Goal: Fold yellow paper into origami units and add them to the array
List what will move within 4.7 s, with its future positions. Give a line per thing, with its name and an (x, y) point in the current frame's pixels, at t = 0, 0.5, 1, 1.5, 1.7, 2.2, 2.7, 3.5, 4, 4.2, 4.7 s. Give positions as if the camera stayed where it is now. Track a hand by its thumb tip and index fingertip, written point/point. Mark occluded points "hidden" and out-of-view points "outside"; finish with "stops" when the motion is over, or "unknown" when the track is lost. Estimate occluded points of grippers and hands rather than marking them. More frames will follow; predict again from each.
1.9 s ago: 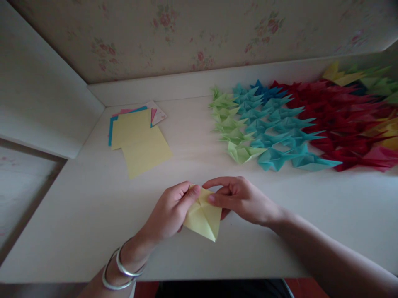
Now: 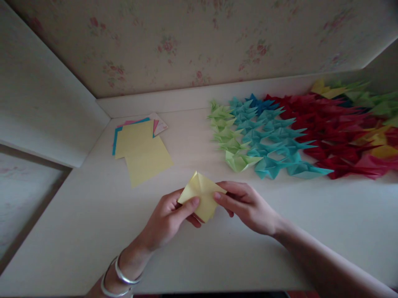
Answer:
yellow origami boat: (201, 195) (204, 199) (210, 218) (208, 214) (207, 204) (208, 204) (208, 201) (213, 197) (213, 196) (211, 196) (209, 208)
left hand: (201, 198)/(206, 204) (201, 198)/(207, 207) (196, 215)/(206, 204) (194, 197)/(205, 200) (202, 200)/(205, 189) (206, 204)/(207, 196) (207, 205)/(208, 212) (199, 200)/(209, 208) (202, 204)/(209, 214) (209, 217)/(209, 200) (201, 204)/(201, 214)
right hand: (214, 194)/(213, 206) (213, 196)/(212, 209) (224, 205)/(215, 206) (218, 200)/(212, 204) (213, 193)/(208, 193) (211, 194)/(209, 196) (206, 206)/(206, 199) (214, 200)/(216, 189) (215, 200)/(215, 186) (213, 200)/(214, 187) (211, 197)/(210, 208)

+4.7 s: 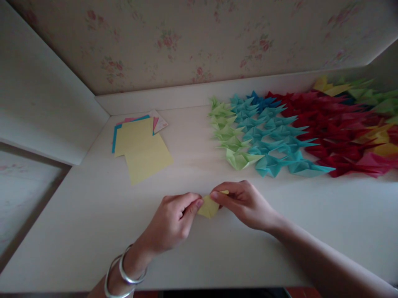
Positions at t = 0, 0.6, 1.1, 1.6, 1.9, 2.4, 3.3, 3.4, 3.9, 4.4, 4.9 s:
yellow origami boat: (210, 206) (212, 214) (211, 208) (201, 184) (205, 189) (208, 192) (206, 199) (206, 200) (205, 199) (207, 197) (214, 209)
left hand: (201, 202)/(201, 212) (207, 207)/(207, 219) (203, 202)/(204, 215) (197, 192)/(201, 180) (204, 196)/(212, 182) (209, 203)/(213, 181) (209, 202)/(221, 191) (208, 204)/(219, 192) (203, 199)/(211, 184) (213, 207)/(212, 185) (206, 196)/(210, 195)
right hand: (211, 195)/(211, 205) (212, 195)/(219, 215) (219, 187)/(210, 202) (209, 200)/(206, 181) (207, 203)/(206, 183) (209, 197)/(207, 186) (209, 197)/(207, 182) (205, 202)/(207, 182) (211, 202)/(205, 186) (216, 201)/(203, 189) (219, 203)/(209, 204)

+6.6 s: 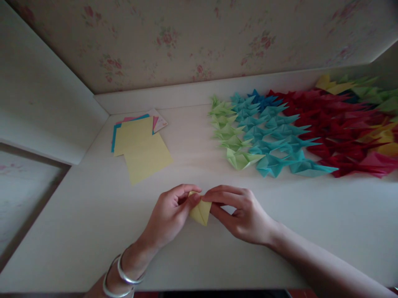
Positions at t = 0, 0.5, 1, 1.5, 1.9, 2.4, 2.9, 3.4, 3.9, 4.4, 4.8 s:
yellow origami boat: (201, 209) (209, 201) (208, 208) (206, 194) (207, 197) (206, 195) (204, 201) (201, 201) (207, 199) (212, 212) (211, 213)
left hand: (202, 195)/(202, 193) (203, 209)/(207, 209) (206, 221)/(211, 205) (196, 204)/(197, 195) (194, 200)/(200, 199) (198, 194)/(199, 183) (201, 194)/(206, 192) (198, 192)/(198, 183) (204, 206)/(201, 218) (200, 210)/(208, 201) (200, 212)/(203, 206)
right hand: (214, 205)/(199, 205) (220, 203)/(210, 201) (221, 214)/(207, 209) (220, 201)/(215, 201) (216, 200)/(215, 200) (215, 193)/(215, 188) (210, 198)/(209, 194) (213, 207)/(201, 202) (216, 196)/(212, 203) (220, 200)/(213, 200) (225, 201)/(220, 201)

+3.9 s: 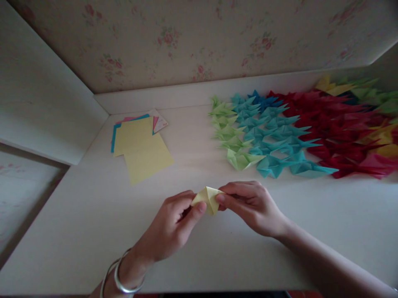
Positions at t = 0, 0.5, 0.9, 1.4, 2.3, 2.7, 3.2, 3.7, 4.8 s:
yellow origami boat: (208, 199) (214, 213) (213, 214) (213, 197) (207, 199) (211, 209) (206, 196) (208, 196) (203, 184)
left hand: (205, 206)/(202, 219) (202, 211)/(210, 201) (203, 213)/(205, 207) (205, 204)/(211, 200) (207, 204)/(211, 212) (210, 207)/(208, 223) (203, 195)/(206, 208) (198, 196)/(203, 194) (184, 180)/(187, 181)
right hand: (218, 197)/(213, 203) (223, 201)/(215, 200) (227, 202)/(222, 202) (216, 200)/(214, 202) (209, 202)/(207, 205) (211, 200)/(212, 211) (213, 196)/(206, 198) (215, 201)/(210, 192) (227, 179)/(221, 180)

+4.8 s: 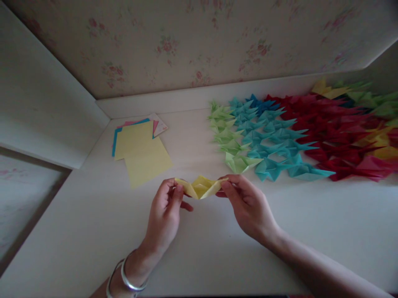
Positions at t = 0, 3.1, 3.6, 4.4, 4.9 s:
yellow origami boat: (201, 188) (344, 100) stops
yellow paper sheet: (148, 162) (148, 162) (148, 162) (149, 160) (162, 168)
right hand: (224, 183)/(219, 184) (361, 95)/(364, 91) (379, 88)/(379, 89) (236, 215)/(232, 219) (217, 191)/(212, 177)

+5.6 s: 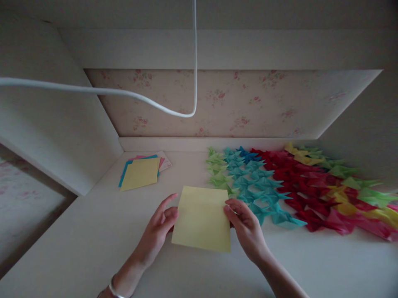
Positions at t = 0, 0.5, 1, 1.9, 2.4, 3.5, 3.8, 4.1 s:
yellow paper sheet: (203, 218) (203, 214) (200, 216) (202, 223) (201, 213) (201, 226) (200, 233) (201, 234)
left hand: (177, 209)/(177, 194) (175, 218)/(183, 208) (176, 219)/(177, 210) (180, 226)/(186, 220) (180, 218)/(184, 220) (189, 231)/(193, 218) (193, 233)/(197, 219) (191, 230)/(198, 218)
right hand: (226, 206)/(225, 205) (227, 207)/(222, 206) (228, 222)/(221, 209) (224, 223)/(219, 221) (229, 218)/(220, 220) (217, 220)/(219, 224) (213, 223)/(215, 225) (217, 221)/(218, 225)

